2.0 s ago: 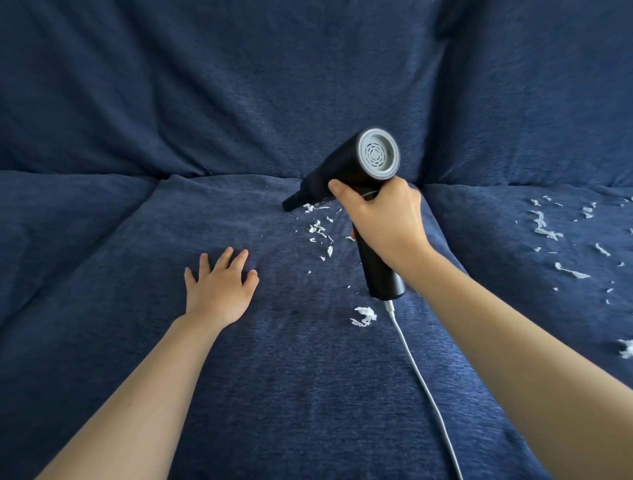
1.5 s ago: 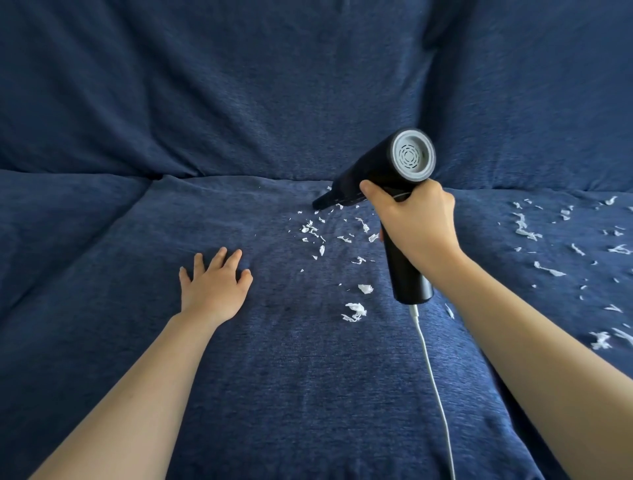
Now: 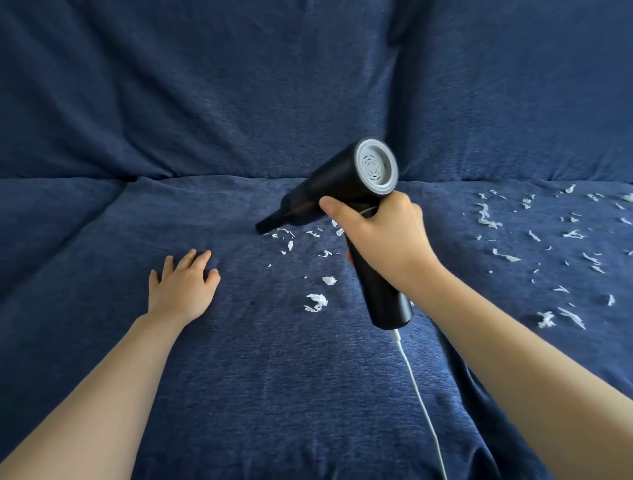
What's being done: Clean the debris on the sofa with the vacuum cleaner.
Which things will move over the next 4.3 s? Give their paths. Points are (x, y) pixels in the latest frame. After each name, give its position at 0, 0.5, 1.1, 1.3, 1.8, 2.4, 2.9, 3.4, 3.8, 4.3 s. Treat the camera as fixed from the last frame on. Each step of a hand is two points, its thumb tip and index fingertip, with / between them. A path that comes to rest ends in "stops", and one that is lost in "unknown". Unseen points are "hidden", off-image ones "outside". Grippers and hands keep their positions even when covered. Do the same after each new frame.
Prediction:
black handheld vacuum cleaner: (348, 193) (412, 201) (445, 213) (436, 219) (427, 230) (503, 228) (529, 239) (573, 247) (610, 257) (630, 250)
left hand: (212, 267)/(205, 247) (230, 276)/(220, 256) (255, 284)/(242, 264) (255, 283)/(243, 263) (257, 283)/(243, 263) (256, 281)/(243, 261) (257, 281)/(245, 261) (282, 279)/(275, 259) (281, 278)/(274, 260) (294, 274)/(286, 255)
right hand: (324, 195)/(353, 230) (392, 201)/(411, 236) (422, 213)/(448, 246) (412, 227)/(441, 267) (404, 245)/(435, 286) (478, 238)/(510, 280) (506, 255)/(537, 299) (544, 268)/(578, 316) (581, 285)/(612, 336) (602, 272)/(625, 319)

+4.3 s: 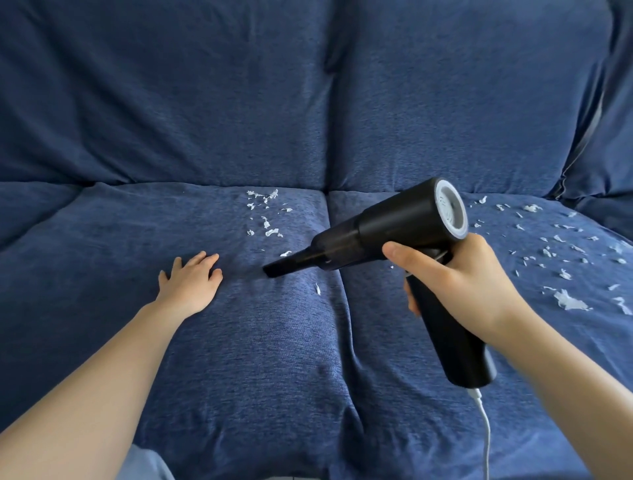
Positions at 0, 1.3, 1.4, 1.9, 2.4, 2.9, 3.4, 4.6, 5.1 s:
black handheld vacuum cleaner: (408, 232) (446, 246) (419, 237) (353, 208) (349, 196) (338, 189) (345, 183) (288, 163) (292, 163)
left hand: (216, 266)/(214, 251) (243, 265)/(238, 249) (242, 265)/(238, 250) (243, 260)/(237, 245) (245, 257)/(237, 240) (244, 256)/(236, 239) (245, 252)/(237, 235) (249, 247)/(241, 228) (250, 248)/(241, 228)
right hand: (385, 247)/(412, 284) (423, 259)/(453, 306) (401, 247)/(427, 295) (336, 215)/(363, 251) (334, 199)/(353, 241) (322, 189)/(341, 226) (333, 181)/(345, 214) (275, 164)/(293, 188) (273, 156)/(297, 180)

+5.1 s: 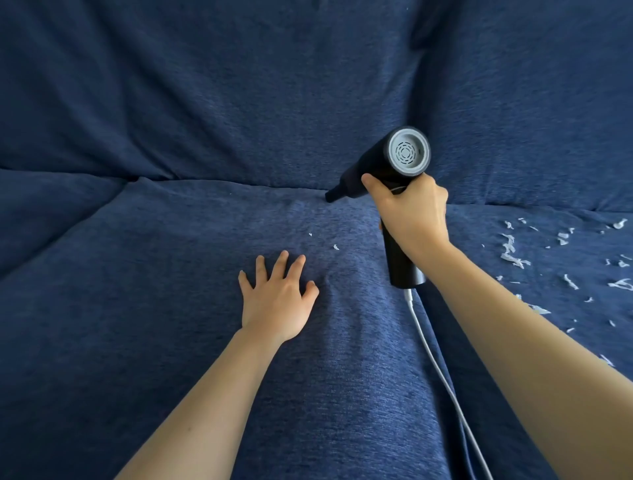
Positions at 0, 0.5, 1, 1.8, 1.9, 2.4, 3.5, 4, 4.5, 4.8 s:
black handheld vacuum cleaner: (385, 173) (426, 194) (480, 208) outside outside outside outside outside outside outside
left hand: (312, 279)/(301, 250) (310, 279)/(301, 252) (309, 278)/(297, 253) (331, 299)/(314, 275) (340, 302)/(321, 278) (435, 349)/(403, 312) (507, 347)/(480, 312) (519, 342)/(480, 307) (528, 343)/(486, 307) (528, 344)/(484, 307)
right hand: (363, 165)/(384, 195) (401, 199)/(425, 241) (456, 217)/(483, 263) outside outside outside outside outside outside outside

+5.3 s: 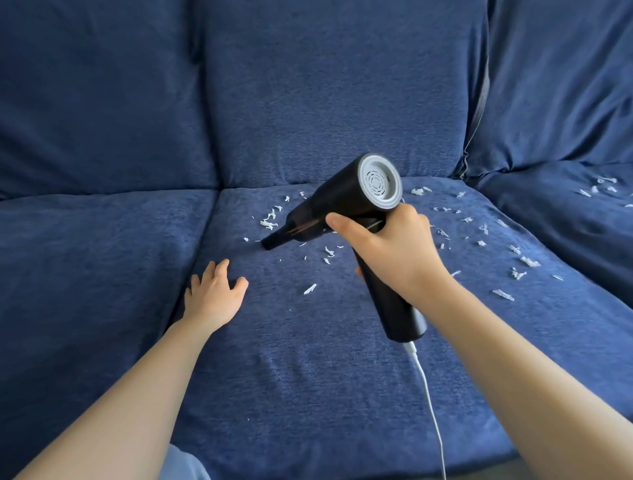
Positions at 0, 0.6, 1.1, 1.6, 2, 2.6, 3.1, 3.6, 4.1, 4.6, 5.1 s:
black handheld vacuum cleaner: (352, 204) (357, 201) (424, 224) (448, 224) (486, 240) (506, 227) (480, 215) (488, 237) (401, 204) (359, 191) (339, 184)
left hand: (240, 277)/(223, 259) (240, 279)/(224, 260) (257, 290)/(243, 270) (262, 285)/(246, 265) (264, 281)/(250, 263) (270, 278)/(257, 259) (271, 278)/(257, 260) (269, 278)/(257, 261) (271, 277)/(258, 258) (274, 271)/(260, 253) (273, 270)/(260, 251)
right hand: (330, 210)/(363, 248) (339, 206)/(367, 241) (403, 237)/(436, 279) (427, 242)/(462, 282) (464, 269)/(500, 301) (487, 244)/(512, 289) (456, 223)/(487, 265) (465, 268)/(502, 301) (382, 209)/(414, 241) (341, 196)/(367, 223) (322, 186)/(344, 217)

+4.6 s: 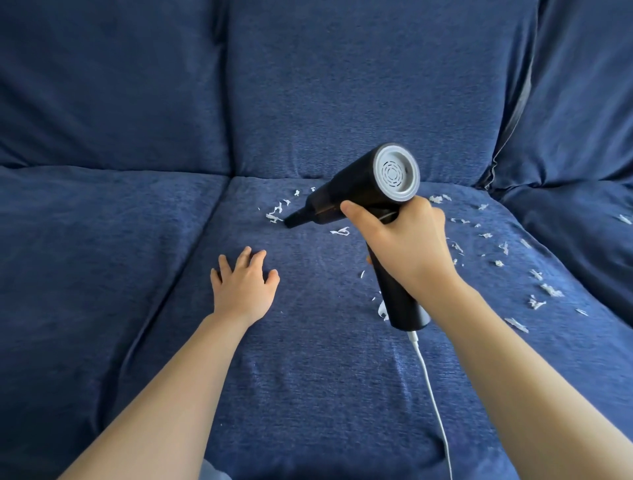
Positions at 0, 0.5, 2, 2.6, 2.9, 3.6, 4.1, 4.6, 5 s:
black handheld vacuum cleaner: (367, 195) (346, 185) (389, 173) (428, 183) (436, 187) (468, 173) (467, 191) (500, 192) (498, 199)
left hand: (272, 268)/(260, 248) (271, 267)/(261, 246) (274, 266)/(261, 243) (320, 269)/(314, 247) (320, 268)/(312, 246) (318, 262)/(309, 242) stops
right hand: (346, 198)/(372, 231) (327, 186)/(348, 221) (373, 168)/(385, 196) (410, 180)/(425, 218) (419, 185)/(428, 222) (450, 171)/(455, 203) (446, 194)/(460, 233) (477, 192)/(497, 230) (475, 203)/(486, 239)

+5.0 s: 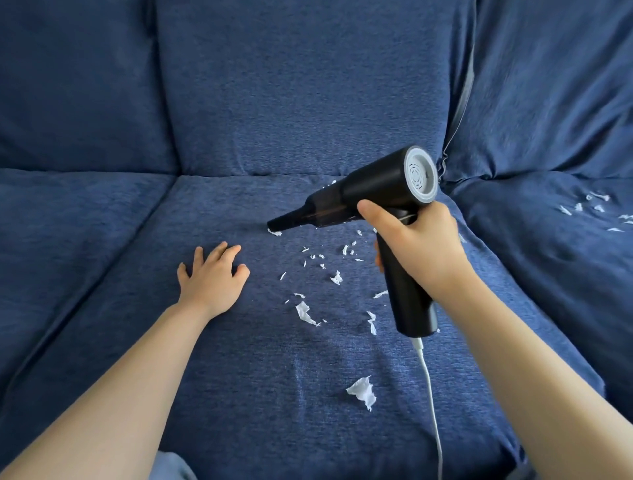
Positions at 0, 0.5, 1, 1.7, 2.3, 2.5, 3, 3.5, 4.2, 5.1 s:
black handheld vacuum cleaner: (386, 196) (421, 198) (437, 197) (461, 213) (528, 252) (558, 259) (555, 276) (606, 276) outside outside
left hand: (240, 262)/(236, 242) (242, 262)/(237, 242) (240, 263)/(236, 243) (251, 272)/(242, 252) (258, 295)/(247, 274) (267, 299)/(256, 277) (264, 301)/(255, 278) (264, 303)/(254, 280) (278, 305)/(264, 282) (331, 311)/(314, 283)
right hand: (360, 202)/(381, 238) (396, 204)/(416, 241) (413, 204)/(434, 243) (434, 222)/(456, 262) (499, 263)/(524, 314) (529, 272)/(553, 325) (532, 304)/(548, 342) (586, 310)/(587, 345) (631, 309)/outside outside

